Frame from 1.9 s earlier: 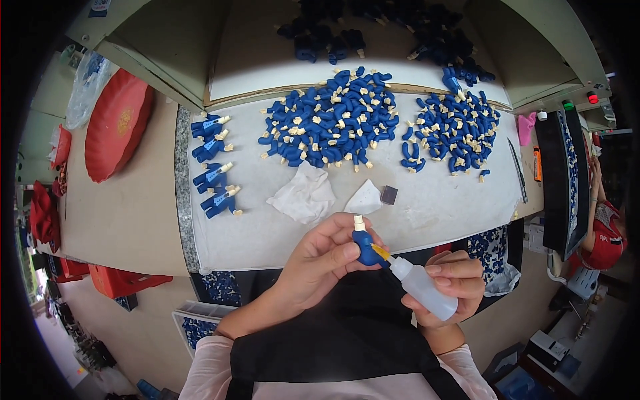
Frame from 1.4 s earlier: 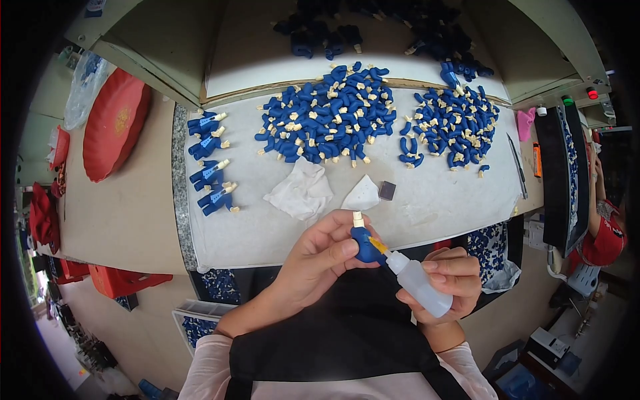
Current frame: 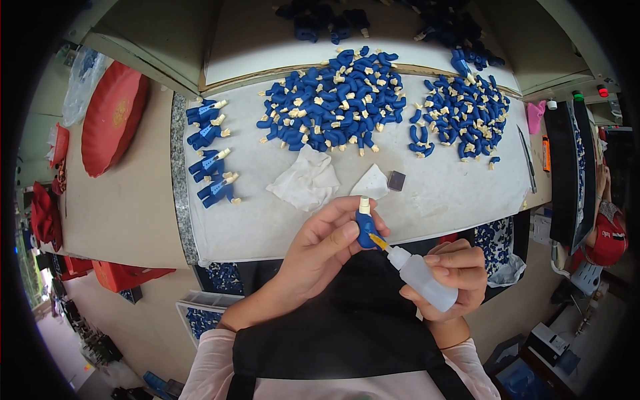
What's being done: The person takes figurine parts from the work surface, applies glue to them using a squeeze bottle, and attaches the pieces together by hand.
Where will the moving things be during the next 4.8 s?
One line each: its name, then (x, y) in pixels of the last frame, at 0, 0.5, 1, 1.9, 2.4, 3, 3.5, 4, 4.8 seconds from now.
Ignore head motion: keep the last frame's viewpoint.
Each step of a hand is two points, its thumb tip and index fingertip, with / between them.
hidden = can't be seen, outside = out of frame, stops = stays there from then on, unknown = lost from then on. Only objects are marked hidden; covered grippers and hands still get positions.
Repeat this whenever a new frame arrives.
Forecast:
glue squeeze bottle with yellow nozzle: (424, 279) (427, 277) (423, 278) (467, 259) (422, 167) (407, 160) (438, 229) (441, 244) (434, 251)
blue figurine body: (366, 226) (371, 230) (368, 227) (354, 222) (340, 221) (322, 219) (359, 222) (373, 232) (374, 233)
small blue figurine arm: hidden hidden hidden hidden hidden (386, 146) (396, 223) (394, 237) (386, 235)
left hand: (353, 224)/(372, 204) (357, 226)/(375, 206) (356, 224)/(375, 206) (335, 215)/(355, 194) (318, 217)/(341, 193) (302, 220)/(324, 192) (343, 222)/(364, 197) (360, 231)/(377, 210) (363, 232)/(378, 209)
right hand: (392, 295)/(438, 271) (393, 292)/(441, 270) (389, 291)/(435, 270) (445, 268)/(486, 256) (400, 161)/(411, 155) (388, 158)/(395, 148) (397, 234)/(404, 221) (391, 247)/(403, 234) (382, 248)/(396, 234)

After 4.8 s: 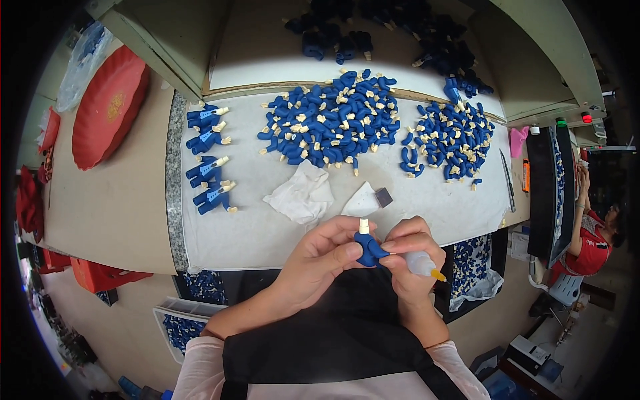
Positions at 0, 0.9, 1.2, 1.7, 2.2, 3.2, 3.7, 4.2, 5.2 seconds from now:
glue squeeze bottle with yellow nozzle: (421, 264) (406, 289) (402, 294) (393, 297) stops
left hand: (356, 246)/(370, 225) (356, 254)/(364, 236) (356, 252)/(365, 234) (356, 251)/(368, 228) (357, 255)/(369, 232) stops
right hand: (373, 261)/(386, 248) (375, 261)/(379, 252) (378, 262)/(381, 252) (375, 266)/(380, 257) stops

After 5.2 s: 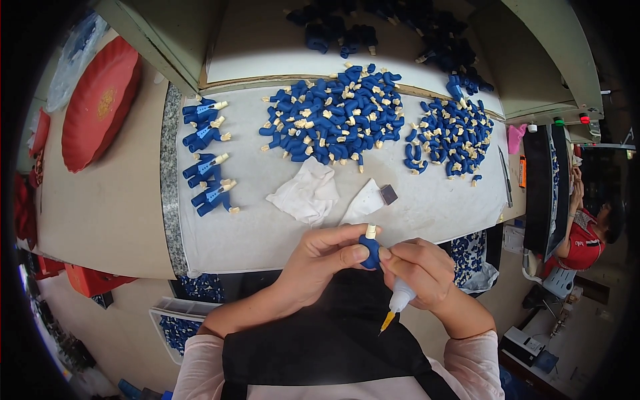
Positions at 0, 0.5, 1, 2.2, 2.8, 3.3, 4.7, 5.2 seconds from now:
glue squeeze bottle with yellow nozzle: (401, 295) (383, 299) (401, 293) (402, 239) (407, 241) (437, 256) (416, 292) (415, 292)
blue figurine body: (369, 250) (363, 241) (370, 250) (369, 250) (367, 246) (356, 250) (359, 258) (358, 257)
small blue figurine arm: (375, 251) (367, 248) (362, 256) (366, 261) (360, 252) hidden hidden hidden
left hand: (362, 251)/(376, 231) (361, 251)/(367, 220) (353, 243)/(372, 219) (361, 249)/(375, 224) (352, 237)/(371, 214) (350, 239)/(368, 215) (352, 244)/(366, 227) (352, 243)/(366, 228)
right hand: (382, 262)/(387, 257) (374, 266)/(375, 259) (367, 271)/(386, 260) (372, 251)/(386, 233) (385, 251)/(402, 219) (427, 270)/(443, 245) (383, 307)/(427, 287) (385, 308)/(425, 286)

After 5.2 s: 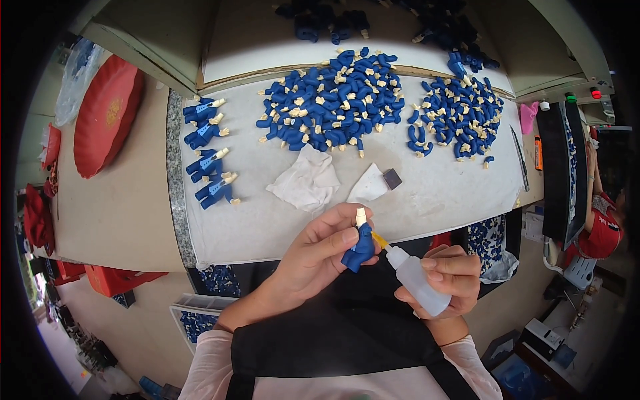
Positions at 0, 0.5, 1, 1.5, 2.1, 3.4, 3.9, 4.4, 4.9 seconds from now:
glue squeeze bottle with yellow nozzle: (419, 282) (411, 285) (413, 285) (420, 283) (455, 265) (467, 226) (439, 259) (433, 262) (427, 262)
blue figurine body: (360, 245) (359, 243) (359, 235) (361, 237) (353, 232) (370, 236) (378, 243) stops
small blue figurine arm: hidden hidden hidden hidden hidden (425, 215) (398, 237) (390, 237) (390, 236)
left hand: (352, 230)/(368, 215) (355, 232)/(362, 209) (356, 234)/(359, 213) (357, 235)/(362, 215) (341, 227)/(351, 204) (359, 230)/(367, 207) (372, 243)/(376, 218) (375, 245)/(378, 219) (375, 246)/(378, 223)
right hand: (388, 299)/(429, 276) (381, 295)/(421, 282) (383, 295)/(423, 282) (389, 299)/(429, 275) (428, 272)/(472, 256) (432, 214)/(434, 208) (400, 246)/(407, 233) stops

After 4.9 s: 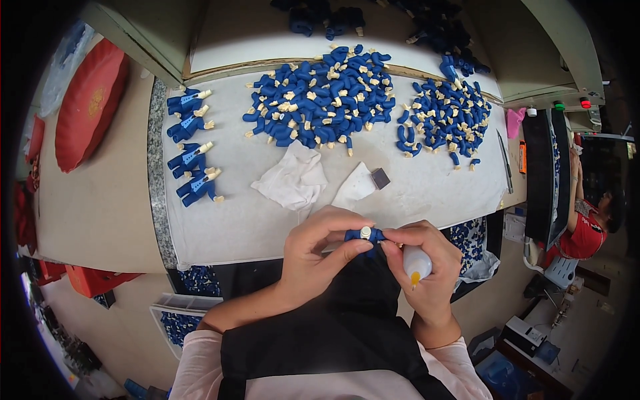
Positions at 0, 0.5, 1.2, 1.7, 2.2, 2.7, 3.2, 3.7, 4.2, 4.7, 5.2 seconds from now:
glue squeeze bottle with yellow nozzle: (416, 263) (410, 266) (402, 276) (391, 275) (391, 273) (392, 273) (403, 242) (413, 241) (453, 239) (411, 250) (412, 244)
blue figurine body: (365, 239) (364, 239) (371, 243) (366, 241) (366, 239) (365, 240) (367, 230) (365, 232) (355, 222) (373, 233) (377, 228)
small blue figurine arm: (379, 236) (376, 237) (381, 243) (376, 241) (374, 238) (373, 240) (381, 229) (382, 227) (355, 198) (390, 232) (391, 226)
left hand: (363, 246)/(367, 223) (366, 245)/(366, 228) (367, 251)/(370, 233) (363, 248)/(366, 232) (362, 247)/(365, 231) (362, 249)/(365, 233) (364, 234)/(369, 215) (359, 233)/(360, 207) (335, 205)/(361, 196) (363, 239)/(363, 220) (367, 236)/(370, 216)
right hand: (385, 246)/(392, 232) (380, 248)/(389, 234) (384, 256)/(389, 239) (381, 252)/(384, 237) (379, 251)/(383, 238) (378, 251)/(383, 241) (379, 242)/(385, 227) (386, 242)/(391, 217) (419, 233)/(426, 210) (378, 242)/(389, 224) (381, 238)/(388, 228)

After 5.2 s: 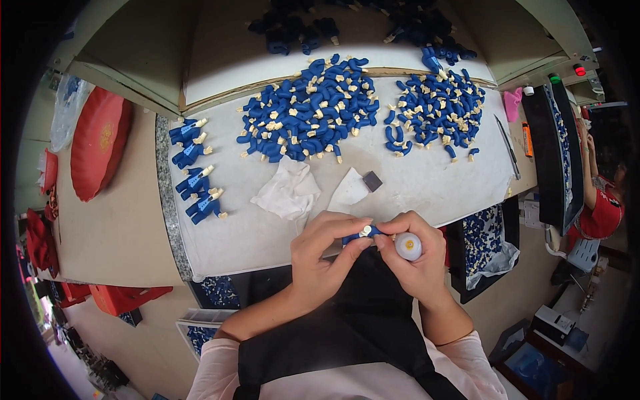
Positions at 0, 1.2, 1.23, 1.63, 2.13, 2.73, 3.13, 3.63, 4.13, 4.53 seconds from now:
glue squeeze bottle with yellow nozzle: (408, 246) (424, 243) (424, 243) (433, 243) (422, 238) (445, 266) (414, 285) (410, 285) (402, 286) (405, 286)
blue figurine body: (364, 235) (211, 185) stops
small blue figurine arm: (378, 231) (227, 184) stops
blue figurine body: hidden hidden hidden hidden (315, 183) (345, 233) (351, 245) (351, 248) (346, 241) (344, 234)
left hand: (363, 242)/(362, 223) (222, 120)/(226, 104) (230, 96)/(233, 82) (292, 49)/(267, 31) (328, 188)/(344, 164) (332, 232)/(349, 204) (332, 237)/(353, 219) (334, 241)/(351, 225) (332, 238)/(343, 221) (334, 235)/(343, 218)
right hand: (376, 243)/(383, 233) (395, 241)/(400, 215) (396, 240)/(401, 215) (406, 238)/(412, 214) (412, 249)/(422, 214) (423, 284)/(459, 252) (380, 300)/(424, 281) (378, 302)/(421, 280) (375, 301)/(412, 284) (377, 300)/(413, 281)

